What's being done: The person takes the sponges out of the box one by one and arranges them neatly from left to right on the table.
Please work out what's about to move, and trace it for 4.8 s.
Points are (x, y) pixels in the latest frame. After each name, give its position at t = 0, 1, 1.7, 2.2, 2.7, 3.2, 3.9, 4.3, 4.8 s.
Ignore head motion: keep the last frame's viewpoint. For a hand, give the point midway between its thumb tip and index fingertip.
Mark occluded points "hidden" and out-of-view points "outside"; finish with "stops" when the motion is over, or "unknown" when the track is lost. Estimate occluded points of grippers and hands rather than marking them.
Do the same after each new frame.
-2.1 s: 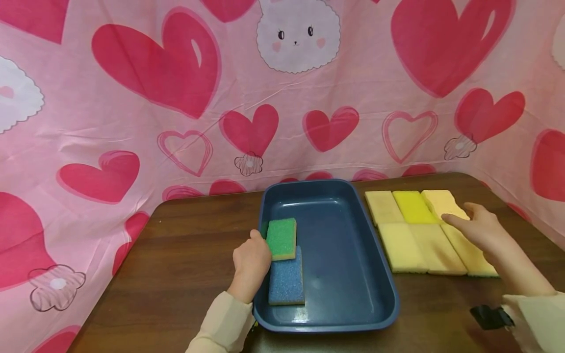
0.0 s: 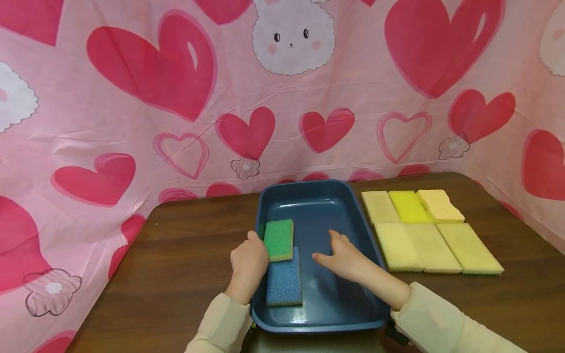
right hand: (323, 246) (300, 270) (293, 277) (293, 276) (293, 275) (294, 275) (295, 273) stops

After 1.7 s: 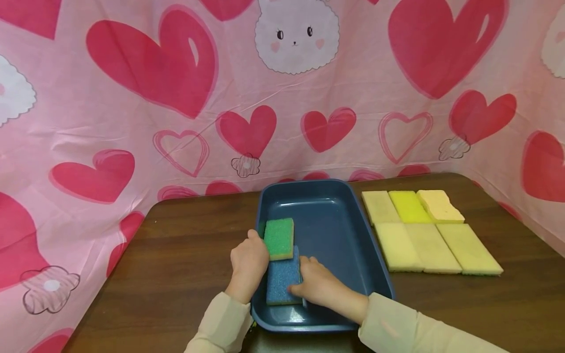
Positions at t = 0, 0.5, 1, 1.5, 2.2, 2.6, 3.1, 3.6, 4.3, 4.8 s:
blue-topped sponge: (283, 279) (283, 279) (284, 279) (284, 279) (285, 278) (288, 276) (289, 276) (292, 277) (302, 270) (312, 255)
green and yellow sponge: (279, 238) (279, 238) (279, 238) (279, 238) (279, 238) (279, 237) (280, 239) (280, 241) (287, 236) (298, 220)
right hand: (293, 277) (293, 275) (293, 274) (294, 274) (295, 272) (298, 271) (298, 271) (300, 269) (311, 260) (323, 247)

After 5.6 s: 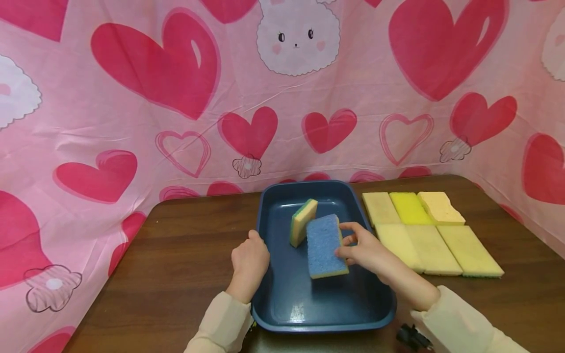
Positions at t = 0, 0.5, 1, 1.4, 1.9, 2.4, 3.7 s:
blue-topped sponge: (326, 246) (334, 241) (346, 241) (356, 242) (370, 243) (384, 244) (410, 253)
green and yellow sponge: (303, 222) (285, 216) (299, 216) stops
right hand: (339, 240) (348, 236) (362, 235) (373, 236) (389, 236) (406, 238) (432, 251)

